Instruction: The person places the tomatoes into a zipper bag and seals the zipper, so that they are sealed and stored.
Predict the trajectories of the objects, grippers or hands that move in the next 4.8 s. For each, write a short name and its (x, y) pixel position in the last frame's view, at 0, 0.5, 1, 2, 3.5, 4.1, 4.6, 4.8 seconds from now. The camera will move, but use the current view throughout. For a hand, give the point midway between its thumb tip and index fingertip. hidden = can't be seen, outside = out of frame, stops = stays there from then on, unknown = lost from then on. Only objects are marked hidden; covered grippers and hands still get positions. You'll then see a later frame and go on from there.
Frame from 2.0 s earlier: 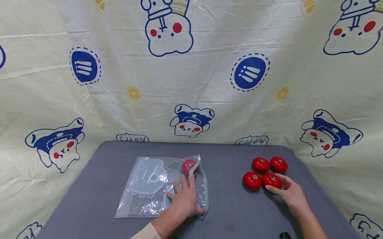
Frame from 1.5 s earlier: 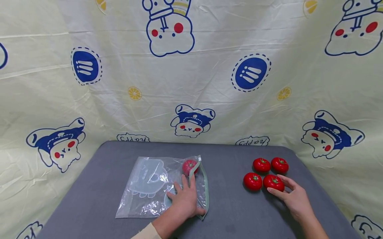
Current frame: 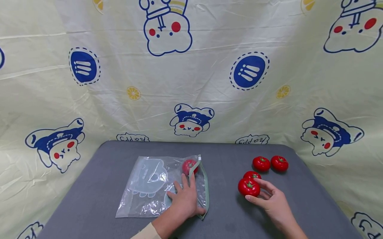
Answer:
red tomato: (249, 187) (236, 189) (227, 187) (216, 183) (203, 179) (201, 176) (198, 175) (197, 174)
right hand: (255, 183) (243, 185) (235, 184) (224, 180) (213, 177) (211, 175) (209, 174) (208, 173)

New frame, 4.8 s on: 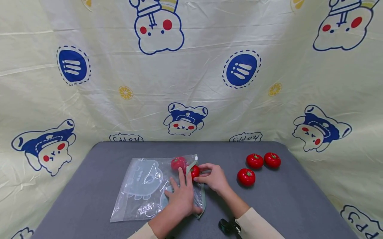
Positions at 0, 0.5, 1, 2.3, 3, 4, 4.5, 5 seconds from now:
red tomato: (178, 165) (175, 164) (170, 164) stops
red tomato: (191, 173) (189, 170) stops
right hand: (203, 171) (201, 171) (198, 170) (206, 172) (216, 173) (234, 172) (246, 168) (250, 167)

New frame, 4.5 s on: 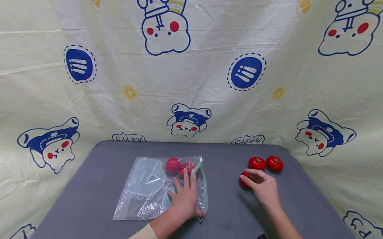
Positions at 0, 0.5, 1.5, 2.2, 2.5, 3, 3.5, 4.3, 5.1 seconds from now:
red tomato: (247, 180) (247, 180) (248, 180) (247, 180) (245, 181) (243, 182) (239, 182) (230, 182) (218, 182)
right hand: (249, 170) (253, 170) (253, 175) (251, 177) (250, 178) (248, 178) (244, 178) (236, 178) (226, 179)

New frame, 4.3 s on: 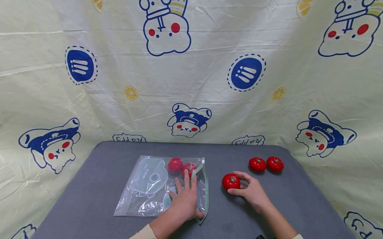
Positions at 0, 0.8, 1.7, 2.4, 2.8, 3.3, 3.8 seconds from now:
red tomato: (231, 183) (219, 182) (209, 181) (204, 180) (203, 179) (201, 177) (198, 176)
right hand: (237, 179) (226, 179) (218, 178) (212, 178) (212, 178) (210, 176) (208, 176)

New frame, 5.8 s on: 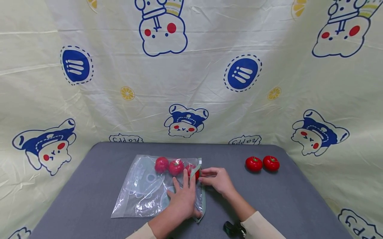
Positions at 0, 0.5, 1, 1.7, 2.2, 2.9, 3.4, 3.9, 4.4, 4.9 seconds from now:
right hand: (206, 174) (215, 173) (228, 170) (251, 165) (268, 161) (279, 158) stops

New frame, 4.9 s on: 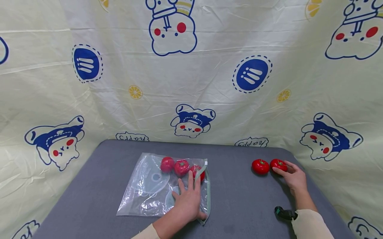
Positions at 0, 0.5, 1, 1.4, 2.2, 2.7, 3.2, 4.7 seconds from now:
red tomato: (278, 167) (279, 167) (280, 169) (281, 172) (277, 176) (273, 177) (261, 180) (227, 183)
right hand: (285, 162) (286, 163) (287, 165) (287, 166) (283, 171) (279, 172) (267, 177) (234, 180)

